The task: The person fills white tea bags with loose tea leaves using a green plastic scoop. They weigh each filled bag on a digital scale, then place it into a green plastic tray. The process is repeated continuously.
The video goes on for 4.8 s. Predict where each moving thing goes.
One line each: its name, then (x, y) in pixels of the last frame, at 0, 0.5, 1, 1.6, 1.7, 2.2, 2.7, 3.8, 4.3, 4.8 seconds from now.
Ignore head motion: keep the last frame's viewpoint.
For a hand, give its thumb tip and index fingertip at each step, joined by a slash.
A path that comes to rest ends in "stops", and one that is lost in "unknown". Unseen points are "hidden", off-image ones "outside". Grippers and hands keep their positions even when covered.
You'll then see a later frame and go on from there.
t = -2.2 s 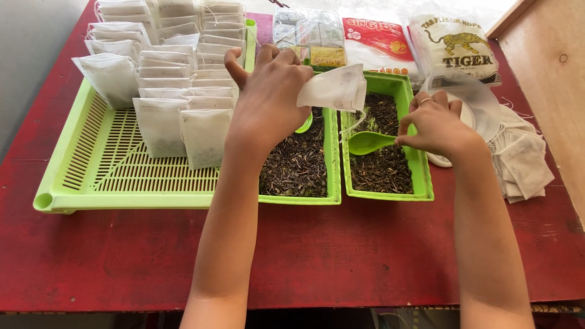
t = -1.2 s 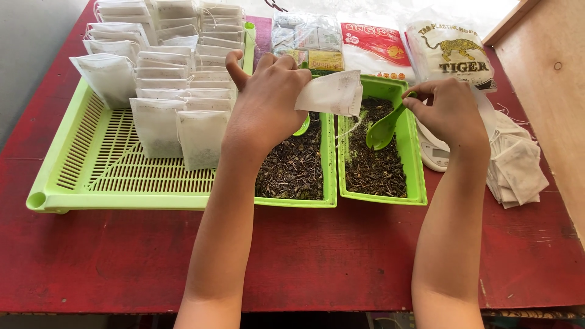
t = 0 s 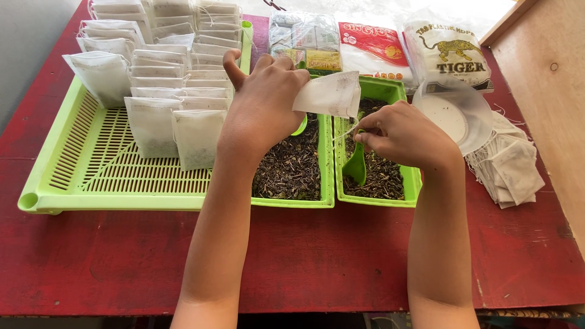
white tea bag: (329, 94) (331, 95) (328, 120) (322, 117) (322, 116) (339, 110) (330, 83) (319, 73) (352, 83) (367, 68)
green plastic scoop: (357, 158) (377, 118) (366, 158) (397, 115) (403, 106) (388, 89) (388, 64) (373, 156) stops
left hand: (291, 110)/(305, 94) (299, 110)/(305, 101) (289, 126)/(297, 122) (280, 127)/(290, 124) (282, 128)/(288, 125) (333, 138)/(309, 131) (334, 107)/(318, 109) (306, 96)/(298, 88) (346, 114)/(335, 108) (338, 107)/(335, 103)
right hand: (359, 138)/(355, 138) (385, 101)/(383, 97) (369, 134)/(373, 143) (422, 79)/(414, 92) (440, 70)/(427, 79) (430, 60)/(416, 65) (435, 88)/(424, 77) (413, 140)/(405, 139) (349, 102)/(352, 89) (364, 95)/(373, 91)

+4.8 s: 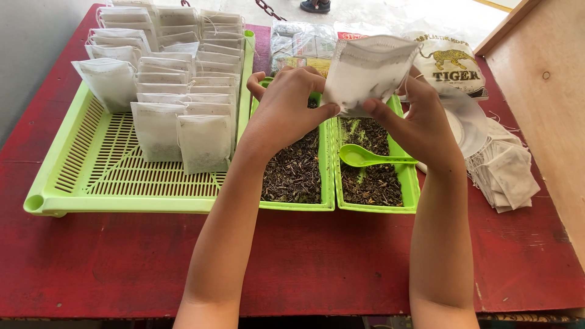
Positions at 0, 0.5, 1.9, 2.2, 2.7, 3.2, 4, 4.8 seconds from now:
white tea bag: (366, 75) (354, 77) (354, 76) (357, 77) (358, 95) (361, 99) (356, 112) (359, 125)
left hand: (338, 112)/(335, 109) (332, 106)/(321, 106) (348, 124)/(336, 97) (351, 114)/(330, 104) (345, 102)/(344, 105) (344, 113)/(353, 112) (353, 93)/(353, 105) (361, 100)/(352, 100)
right hand: (363, 101)/(371, 97) (363, 108)/(366, 93) (354, 107)/(360, 98) (353, 110)/(350, 109) (356, 117)/(360, 103) (374, 98)/(380, 96) (373, 98)/(373, 94) (358, 108)/(374, 100)

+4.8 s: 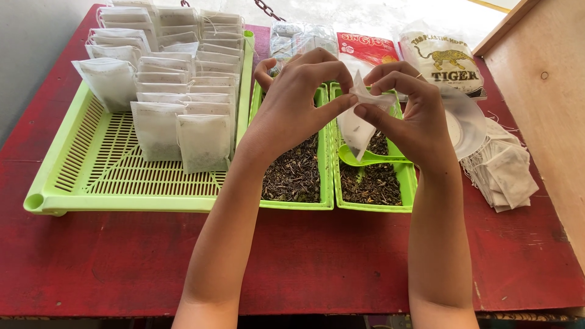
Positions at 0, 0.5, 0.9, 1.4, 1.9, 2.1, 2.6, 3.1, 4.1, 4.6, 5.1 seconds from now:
white tea bag: (357, 123) (338, 120) (341, 118) (343, 120) (341, 124) (348, 117) (344, 116) (327, 111) (327, 113) (326, 117) (322, 132)
green plastic scoop: (372, 158) (372, 158) (372, 158) (372, 158) (372, 158) (372, 158) (372, 158) (371, 156) (366, 157) (385, 141) (405, 108)
left hand: (359, 99)/(350, 99) (345, 94)/(340, 98) (338, 96)/(334, 97) (342, 103)/(336, 104) (338, 104)/(332, 106) (365, 120)/(352, 82) (319, 130)/(329, 127) (300, 121)/(305, 122) (301, 120)/(308, 121) (302, 126)/(305, 130) (292, 137)/(298, 142)
right hand: (356, 107)/(372, 99) (347, 112)/(348, 96) (360, 102)/(362, 98) (365, 104)/(368, 97) (359, 109)/(359, 101) (368, 103)/(366, 95) (380, 124)/(377, 105) (387, 163)/(388, 160) (376, 145)/(377, 146) (403, 115)/(404, 118) (449, 79)/(438, 91)

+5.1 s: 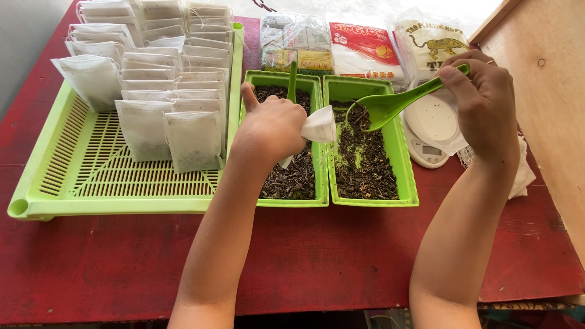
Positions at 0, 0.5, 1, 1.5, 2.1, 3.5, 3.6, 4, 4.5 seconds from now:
white tea bag: (316, 127) (328, 108) (315, 85) (312, 69) (314, 66) (359, 60) (360, 61) (362, 56) (363, 65)
green plastic scoop: (400, 101) (388, 84) (377, 60) (380, 116) (367, 163) stops
left hand: (284, 133)/(291, 138) (332, 129)/(311, 123) (324, 101)/(304, 104) (322, 90)/(300, 85) (331, 75)/(294, 92) (344, 98)/(333, 99) (342, 100)/(329, 100) (334, 103)/(332, 110) (342, 105)/(331, 105)
right hand: (445, 69)/(434, 82) (431, 61)/(428, 75) (425, 75)/(418, 59) (405, 86)/(414, 92) (392, 136)/(439, 136) (352, 107)/(359, 103) (349, 110)/(353, 97) (357, 99)/(352, 89) (350, 103)/(357, 87)

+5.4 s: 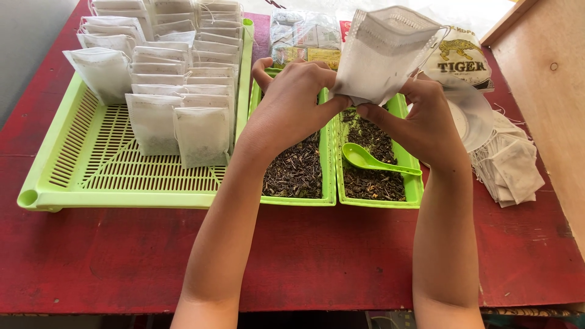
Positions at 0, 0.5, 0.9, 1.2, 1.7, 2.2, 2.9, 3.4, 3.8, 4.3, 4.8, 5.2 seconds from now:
white tea bag: (381, 55) (370, 67) (372, 83) (377, 87) (377, 90) (375, 101) (359, 104) (363, 77) (346, 87) (355, 70) (465, 69) (468, 86)
left hand: (347, 99)/(336, 108) (358, 108)/(335, 112) (356, 118)/(336, 113) (380, 101)/(360, 90) (376, 96)/(363, 85) (362, 90)/(357, 87) (360, 71)/(357, 77) (344, 83)/(333, 91) (331, 78)/(325, 79) (341, 54)/(332, 55) (453, 42)/(452, 52) (457, 63)/(451, 71)
right hand: (358, 108)/(362, 101) (356, 115)/(360, 112) (387, 90)/(391, 81) (392, 82)/(396, 84) (388, 83)/(385, 82) (378, 84)/(392, 98) (364, 94)/(367, 66) (380, 73)/(388, 78) (370, 85)/(376, 84) (378, 68)/(386, 66) (483, 72)/(490, 74) (484, 92)/(490, 93)

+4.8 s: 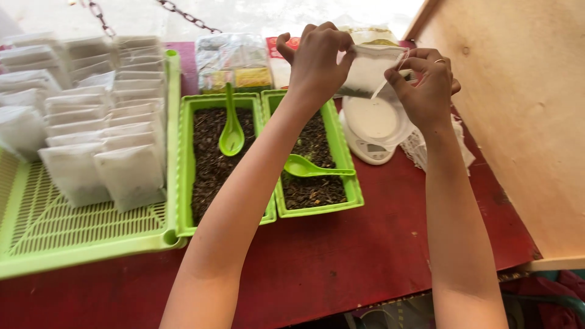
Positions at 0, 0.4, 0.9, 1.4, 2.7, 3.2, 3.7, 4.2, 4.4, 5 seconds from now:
white tea bag: (367, 72) (383, 85) (383, 84) (383, 84) (385, 83) (359, 48) (130, 61) outside (1, 143) (11, 145)
left hand: (349, 51)/(350, 59) (368, 65)/(364, 73) (371, 69)/(367, 63) (353, 72)/(356, 78) (372, 69)/(374, 70) (334, 37)/(334, 37) (90, 48)/(79, 44) outside outside outside
right hand: (385, 72)/(392, 73) (398, 88)/(404, 88) (404, 88)/(406, 89) (417, 95)/(416, 98) (401, 81)/(404, 81) (389, 39)/(391, 41) (169, 49)/(163, 48) (15, 120)/(15, 122) (36, 129)/(35, 131) (37, 140)/(45, 140)

